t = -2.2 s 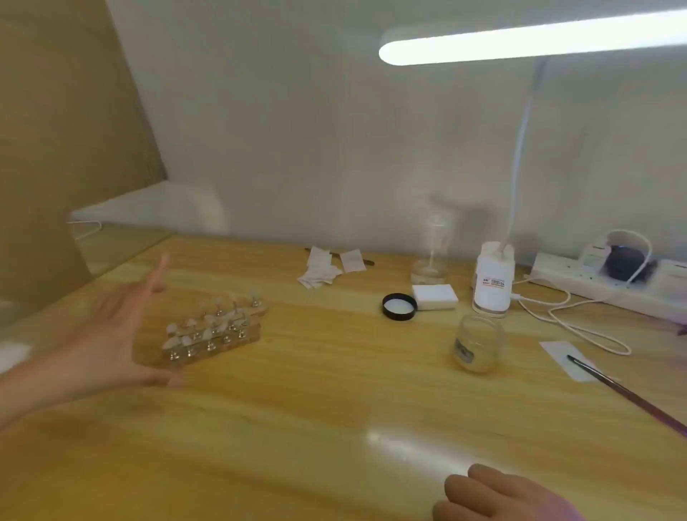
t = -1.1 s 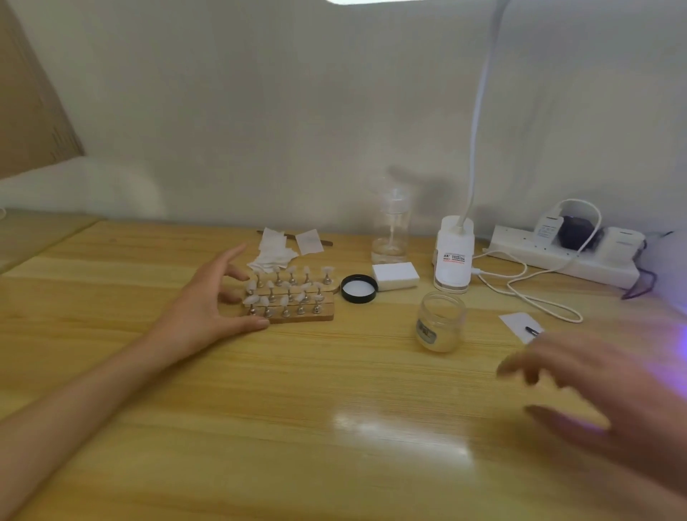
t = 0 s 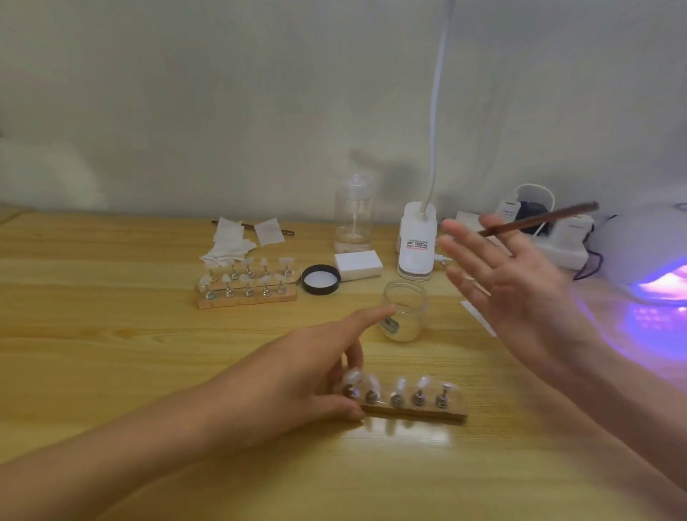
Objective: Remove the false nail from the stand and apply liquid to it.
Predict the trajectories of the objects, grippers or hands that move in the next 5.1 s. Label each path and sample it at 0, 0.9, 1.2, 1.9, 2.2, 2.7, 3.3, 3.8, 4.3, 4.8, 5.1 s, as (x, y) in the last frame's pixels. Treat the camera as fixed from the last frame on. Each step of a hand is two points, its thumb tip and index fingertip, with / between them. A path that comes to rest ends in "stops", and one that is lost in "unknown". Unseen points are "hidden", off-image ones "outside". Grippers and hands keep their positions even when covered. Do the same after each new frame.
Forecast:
brown nail brush: (531, 221) (496, 278) (496, 254) (449, 275) (448, 278) (448, 278) (455, 274) (441, 277) (447, 274) stops
false nail on metal peg: (352, 384) (366, 396) (365, 349) (351, 288) (359, 291) (358, 292) (368, 301) (369, 303) (370, 303) (372, 308) (373, 309)
left hand: (372, 416)/(404, 301) (368, 389)/(393, 318) (377, 354)/(380, 268) (354, 291)/(337, 241) (361, 299)/(347, 246) (360, 299)/(349, 251) (365, 303)/(354, 250) (367, 306)/(357, 251) stops
right hand: (472, 267)/(472, 227) (483, 265)/(442, 252) (488, 232)/(499, 261) (433, 255)/(445, 279) (420, 264)/(435, 288) (446, 255)/(451, 276) (458, 251)/(459, 270) (443, 258)/(449, 276) (450, 254)/(451, 274) stops

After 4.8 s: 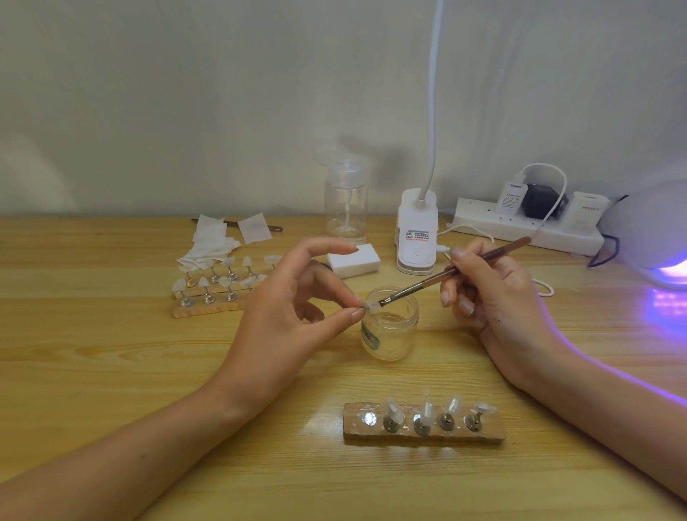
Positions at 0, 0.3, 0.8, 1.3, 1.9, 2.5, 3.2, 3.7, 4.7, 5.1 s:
left hand: (365, 307)/(355, 245) (366, 309)/(357, 247) (365, 310)/(358, 250) (368, 315)/(356, 255) (371, 322)/(358, 261) (374, 322)/(361, 262) (374, 322)/(361, 260) (374, 320)/(363, 261) (364, 305)/(356, 264) (365, 302)/(358, 265)

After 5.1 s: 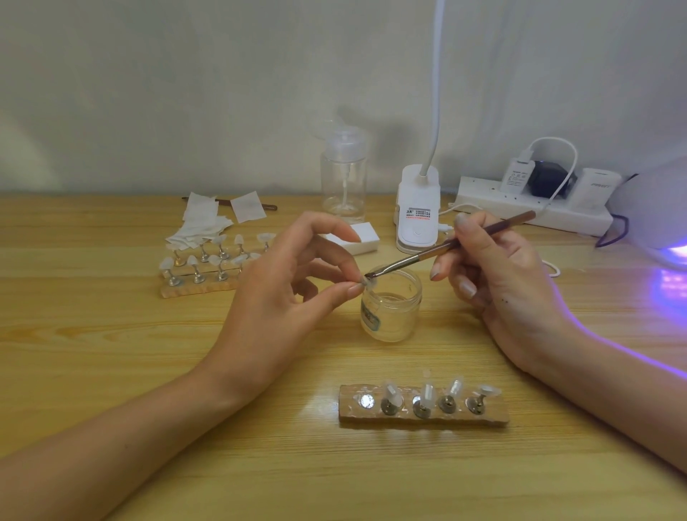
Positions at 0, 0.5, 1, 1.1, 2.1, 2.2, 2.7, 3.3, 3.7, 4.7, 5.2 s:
brown nail brush: (451, 246) (462, 243) (452, 246) (457, 245) (454, 245) (459, 246) (463, 239) (456, 243) (466, 242) (456, 245) (450, 249)
left hand: (363, 280)/(355, 240) (364, 276)/(353, 238) (365, 278)/(347, 243) (365, 277)/(347, 243) (363, 277)/(340, 245) (365, 277)/(342, 244) (363, 277)/(340, 244) (362, 280)/(342, 250) (364, 280)/(340, 247) (364, 289)/(351, 250) (365, 287)/(352, 245)
right hand: (463, 214)/(460, 239) (466, 213)/(472, 237) (463, 213)/(468, 239) (460, 216)/(464, 240) (460, 215)/(462, 241) (463, 217)/(464, 241) (472, 211)/(471, 236) (467, 213)/(464, 239) (469, 210)/(474, 237) (470, 212)/(469, 240) (462, 218)/(459, 243)

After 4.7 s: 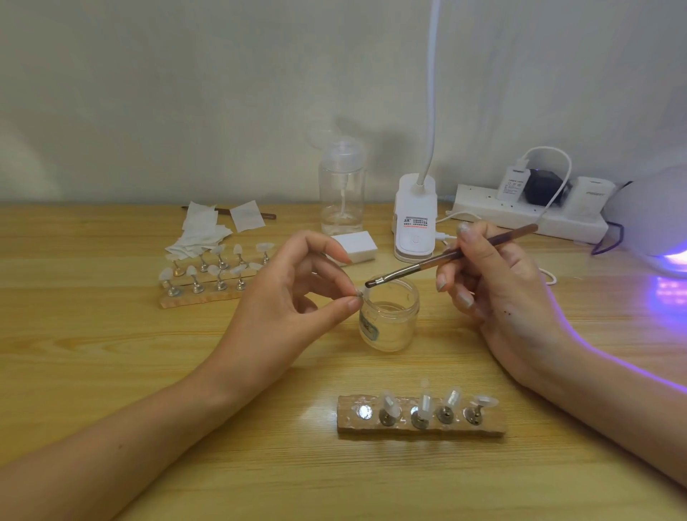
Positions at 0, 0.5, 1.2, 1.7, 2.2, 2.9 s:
brown nail brush: (452, 256) (446, 259) (448, 258) (459, 253) (455, 257) (517, 233)
right hand: (465, 223)/(464, 251) (457, 229)/(455, 253) (458, 230)/(456, 255) (466, 225)/(467, 250) (461, 228)/(463, 253) (513, 201)/(521, 228)

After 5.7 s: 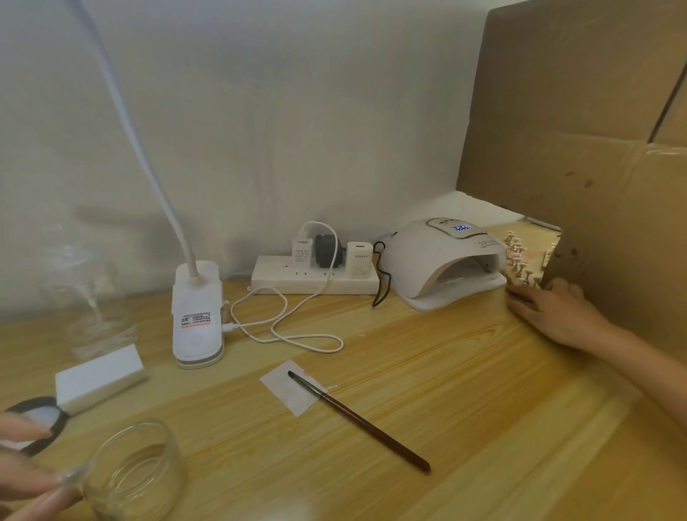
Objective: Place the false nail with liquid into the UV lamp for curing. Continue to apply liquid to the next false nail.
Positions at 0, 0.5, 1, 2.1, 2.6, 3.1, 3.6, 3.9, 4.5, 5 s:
brown nail brush: (360, 421) (360, 421) (360, 421) (227, 331) (217, 363) (186, 392) (192, 389) (195, 386) (190, 390) (190, 392)
false nail on metal peg: hidden hidden (69, 476) (22, 420) (72, 464) (82, 469) (77, 475) (79, 472) (72, 476) (77, 472)

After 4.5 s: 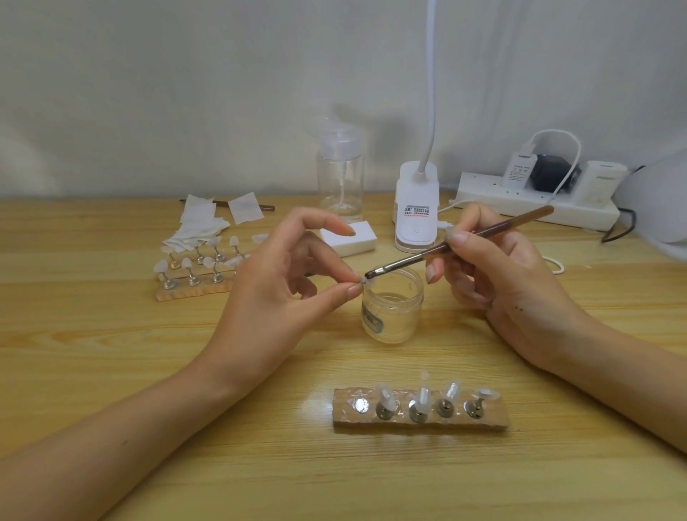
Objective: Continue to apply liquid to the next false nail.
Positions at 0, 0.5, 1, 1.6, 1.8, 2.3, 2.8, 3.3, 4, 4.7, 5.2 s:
brown nail brush: (459, 242) (459, 243) (464, 242) (466, 238) (460, 243) (462, 241) (459, 243) (466, 242) (477, 237) (471, 242) (482, 237)

